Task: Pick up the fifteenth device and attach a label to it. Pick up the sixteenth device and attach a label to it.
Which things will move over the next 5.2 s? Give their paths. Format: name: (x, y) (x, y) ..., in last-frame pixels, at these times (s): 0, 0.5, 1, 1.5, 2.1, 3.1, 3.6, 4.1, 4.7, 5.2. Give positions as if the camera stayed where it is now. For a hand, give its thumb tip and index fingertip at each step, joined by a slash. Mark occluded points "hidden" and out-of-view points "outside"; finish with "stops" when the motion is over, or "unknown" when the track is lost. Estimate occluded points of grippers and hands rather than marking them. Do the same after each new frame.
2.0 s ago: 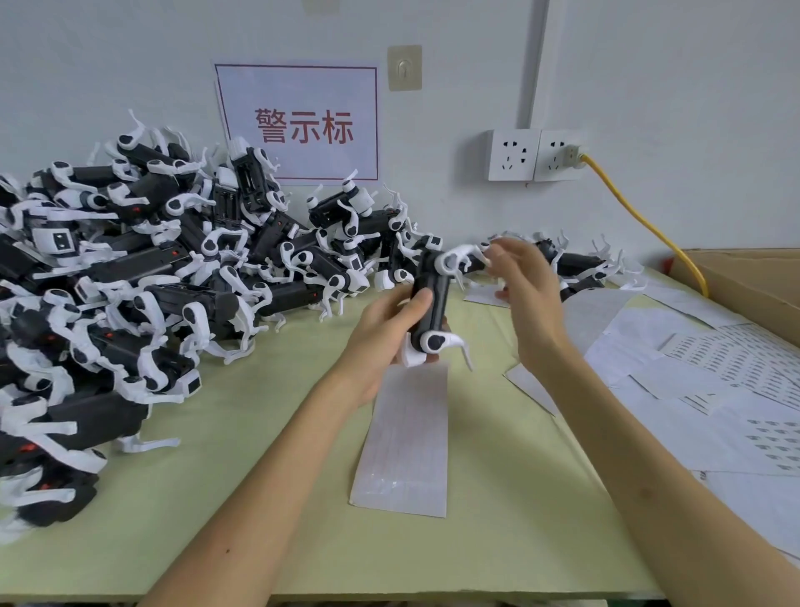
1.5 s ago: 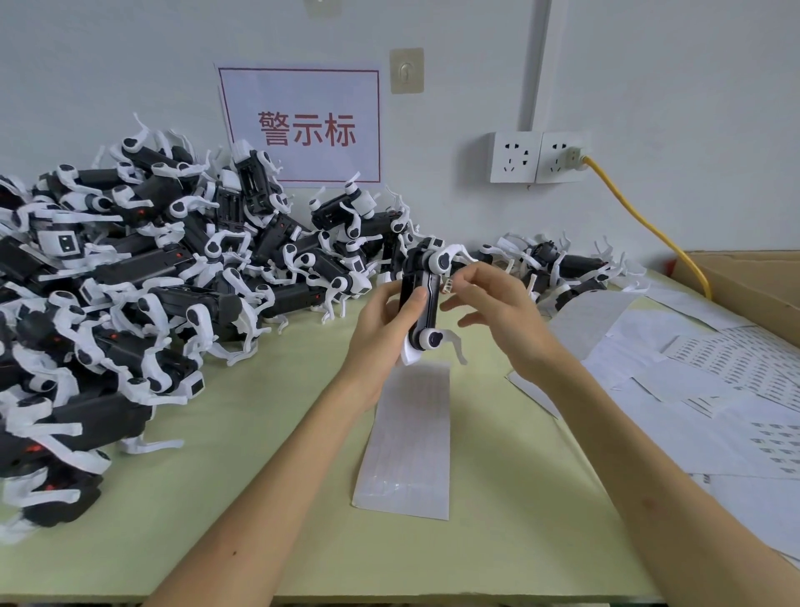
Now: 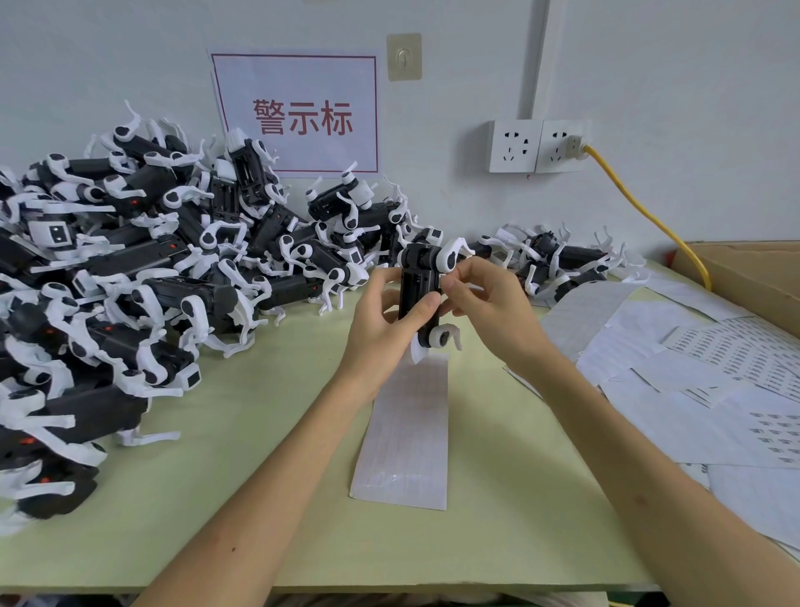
black and white robot dog toy: (422, 294) (429, 293) (432, 299) (432, 301) (426, 301) (417, 296) (451, 281) hidden hidden hidden
blank white backing strip: (405, 432) (405, 432) (405, 432) (405, 432) (405, 432) (405, 432) (405, 432) (405, 432) (405, 432) (445, 409)
left hand: (436, 293)/(418, 273) (428, 284)/(430, 280) (430, 290)/(437, 286) (433, 290)/(440, 292) (422, 286)/(436, 294) (361, 265)/(394, 275) (349, 306)/(364, 308) (361, 305)/(379, 306) (379, 323)/(392, 313) (417, 357)/(427, 352)
right hand: (443, 281)/(445, 294) (443, 270)/(448, 295) (445, 282)/(443, 308) (439, 279)/(442, 307) (446, 286)/(439, 309) (439, 316)/(438, 293) (482, 289)/(468, 295) (602, 279)/(594, 266) (390, 294)/(395, 253) (345, 284)/(344, 256)

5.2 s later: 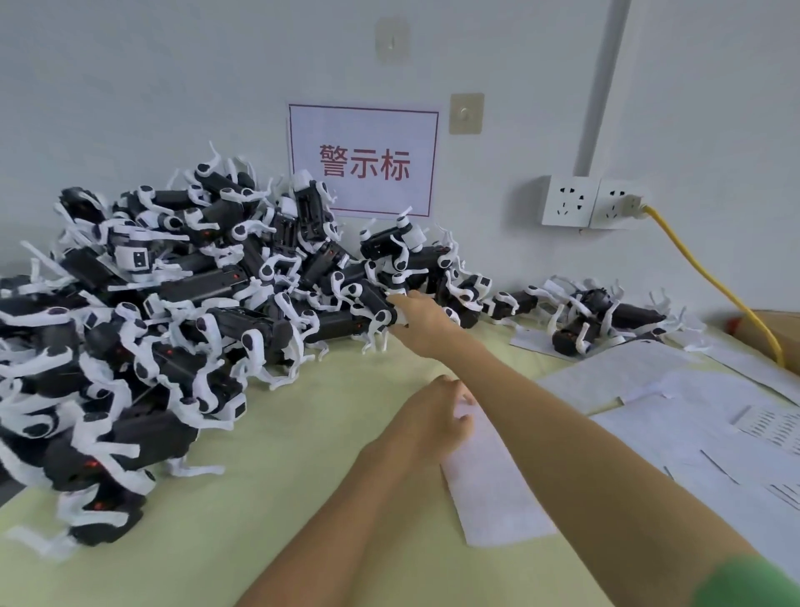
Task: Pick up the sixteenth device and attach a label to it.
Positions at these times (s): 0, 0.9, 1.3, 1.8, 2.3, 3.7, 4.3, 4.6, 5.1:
black and white robot dog toy: (371, 300) (485, 331) (530, 278) (535, 320) (507, 372) (493, 349) (530, 326) (557, 325) (539, 363)
blank white backing strip: (494, 473) (483, 476) (490, 468) (503, 481) (503, 481) (503, 481) (503, 481) (503, 481) (480, 523)
left hand: (463, 411)/(472, 405) (468, 416)/(489, 416) (468, 413)/(477, 376) (447, 337)/(495, 368) (479, 342)/(524, 371) (474, 345)/(474, 317) (458, 330)/(461, 305) (491, 377)/(489, 364) (512, 458)/(526, 443)
right hand: (392, 325)/(392, 297) (522, 348)/(502, 336) (543, 315)/(548, 281) (571, 355)/(546, 310) (532, 331)/(516, 320) (478, 364)/(488, 340) (508, 349)/(519, 331) (525, 340)/(546, 327) (499, 372)/(530, 364)

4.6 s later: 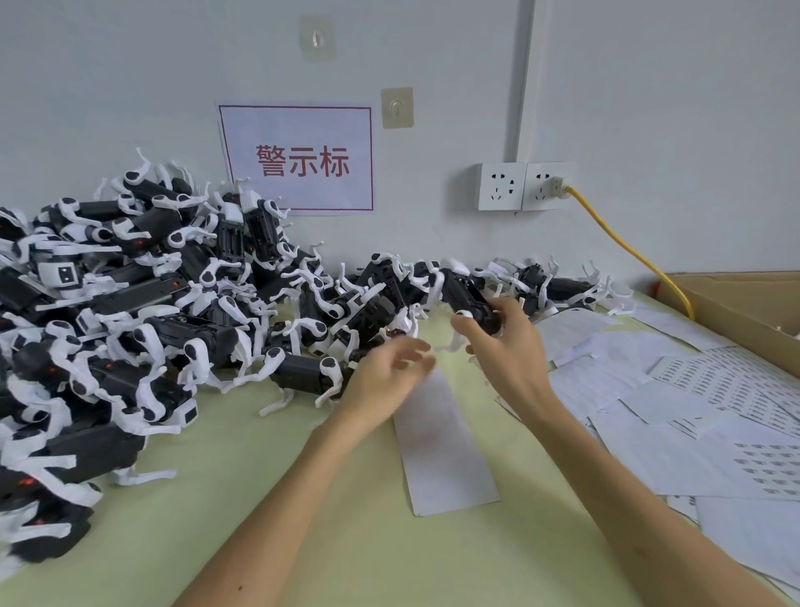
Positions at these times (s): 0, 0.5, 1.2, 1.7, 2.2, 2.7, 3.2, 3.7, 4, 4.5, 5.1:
black and white robot dog toy: (466, 298) (462, 335) stops
blank white backing strip: (442, 443) (421, 485) (430, 454) (428, 402) (456, 428) (459, 428) (479, 470) (413, 381) (419, 317) (428, 322) (689, 336)
blank white backing strip: (565, 333) (565, 333) (543, 345) (537, 303) (419, 399) (414, 408) (412, 430) (404, 371) (421, 315) (430, 318) (689, 336)
blank white backing strip: (582, 386) (582, 386) (582, 386) (582, 386) (582, 386) (589, 377) (464, 371) (407, 361) (421, 315) (427, 316) (687, 338)
left hand: (431, 355)/(431, 343) (454, 426)/(465, 411) (459, 394)/(457, 351) (394, 350)/(404, 319) (397, 364)/(407, 307) (390, 372)/(387, 294) (401, 334)/(413, 304) (363, 333)/(352, 282) (380, 306)/(365, 282) (376, 304)/(384, 300) (428, 348)/(451, 344)
right hand: (456, 317)/(477, 304) (440, 350)/(469, 340) (548, 337)/(570, 346) (519, 288)/(507, 290) (536, 322)/(535, 323) (593, 345)/(596, 313) (448, 335)/(462, 284) (409, 369)/(411, 339) (454, 337)/(442, 329) (471, 328)/(479, 343) (742, 363)/(739, 363)

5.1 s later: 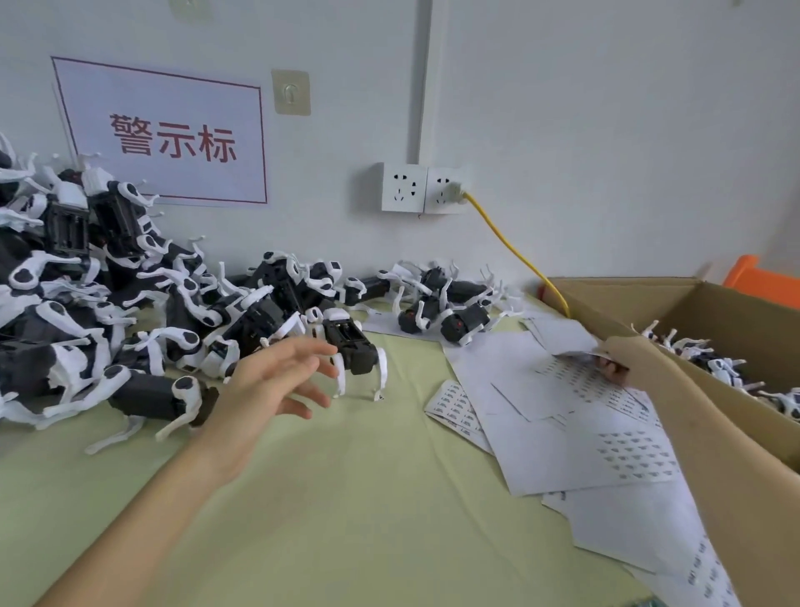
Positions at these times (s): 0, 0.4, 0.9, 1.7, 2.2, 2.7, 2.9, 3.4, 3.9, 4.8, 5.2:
blank white backing strip: (562, 338) (531, 311) (538, 329) stops
blank white backing strip: (562, 338) (531, 311) (538, 329) stops
blank white backing strip: (562, 338) (533, 314) (545, 325) hidden hidden hidden hidden hidden hidden hidden hidden
printed label sheet: hidden hidden hidden (430, 363) (275, 361) (340, 387) (358, 395) (370, 397) (365, 414) (355, 459) (355, 459)
left hand: (313, 359)/(337, 354) (322, 374)/(349, 373) (327, 373)/(354, 381) (307, 328)/(359, 356) (242, 323)/(294, 311) (287, 352)/(296, 345) (299, 356)/(302, 346) (302, 357)/(298, 340) (318, 371)/(316, 337) (307, 357)/(318, 353) (305, 345)/(313, 361)
right hand: (604, 358)/(602, 359) (560, 321)/(565, 324) (571, 386)/(577, 361) (465, 339)/(457, 359) (316, 367)/(320, 314) (366, 334)/(357, 350) (340, 344)/(334, 332) (309, 358)/(316, 354) (321, 355)/(324, 361) (315, 342)/(326, 350) (318, 344)/(328, 356)

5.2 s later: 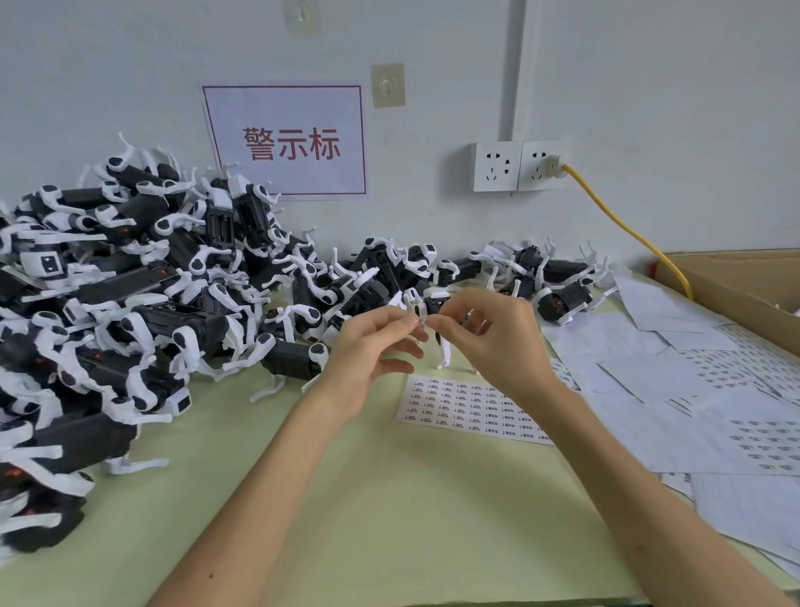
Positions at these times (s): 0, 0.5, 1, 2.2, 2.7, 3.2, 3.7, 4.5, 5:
black and white robot dog toy: (436, 305) (436, 305) (436, 305) (431, 355) (421, 323) (424, 328) (420, 333) (418, 338) (423, 342)
small printed label: (424, 320) (426, 304) (456, 291) hidden (442, 314) (439, 312) (437, 315) (437, 316) (438, 309)
left hand: (419, 317)/(426, 331) (417, 315)/(427, 306) (407, 327)/(425, 308) (427, 328)/(445, 357) (416, 311)/(429, 314) (420, 314)/(427, 316) (423, 318)/(425, 320) (425, 319)/(426, 316) (423, 308)/(445, 314)
right hand: (429, 317)/(438, 328) (432, 308)/(432, 310) (464, 288)/(487, 269) (448, 310)/(458, 281) (441, 310)/(444, 315) (440, 307)/(441, 321) (438, 309)/(442, 324) stops

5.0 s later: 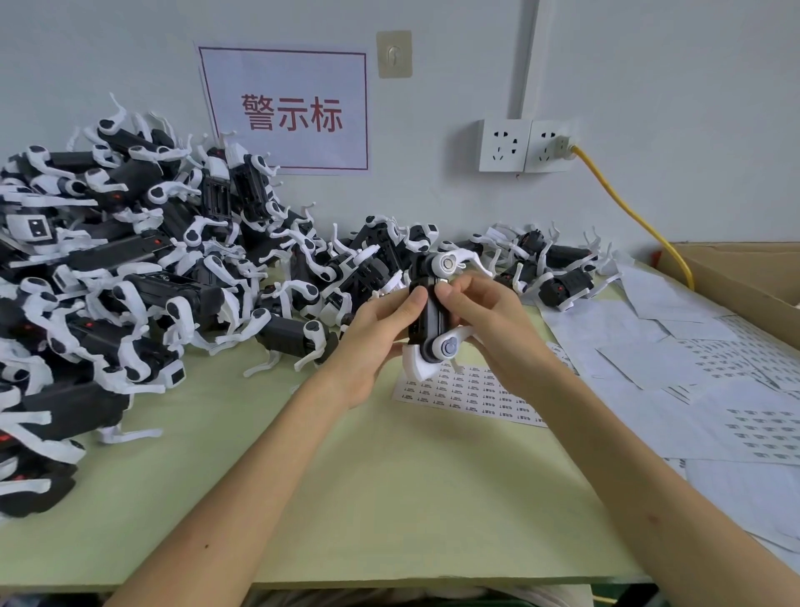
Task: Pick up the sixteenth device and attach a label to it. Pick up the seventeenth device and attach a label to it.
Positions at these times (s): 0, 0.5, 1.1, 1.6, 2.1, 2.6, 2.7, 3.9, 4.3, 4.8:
black and white robot dog toy: (429, 313) (427, 314) (413, 324) (528, 271) hidden hidden hidden hidden hidden hidden
black and white robot dog toy: (386, 302) (386, 302) (386, 302) (386, 302) (386, 302) (390, 310) (392, 307) (491, 266) (448, 280) (389, 275)
left hand: (425, 285)/(447, 292) (421, 286)/(444, 295) (413, 299)/(434, 316) (359, 275)/(391, 292) (384, 305)/(374, 293) (408, 334)/(401, 312) (408, 334)/(403, 312) (385, 301)/(396, 306) (429, 289)/(447, 302) (355, 268)/(394, 279)
right hand: (435, 287)/(447, 307) (441, 287)/(450, 308) (459, 323)/(436, 257) (559, 285)/(547, 278) (573, 262)/(564, 259) (447, 326)/(431, 322) (442, 330)/(427, 330) (463, 271)/(458, 266) (432, 300)/(440, 249) (445, 295)/(422, 283)

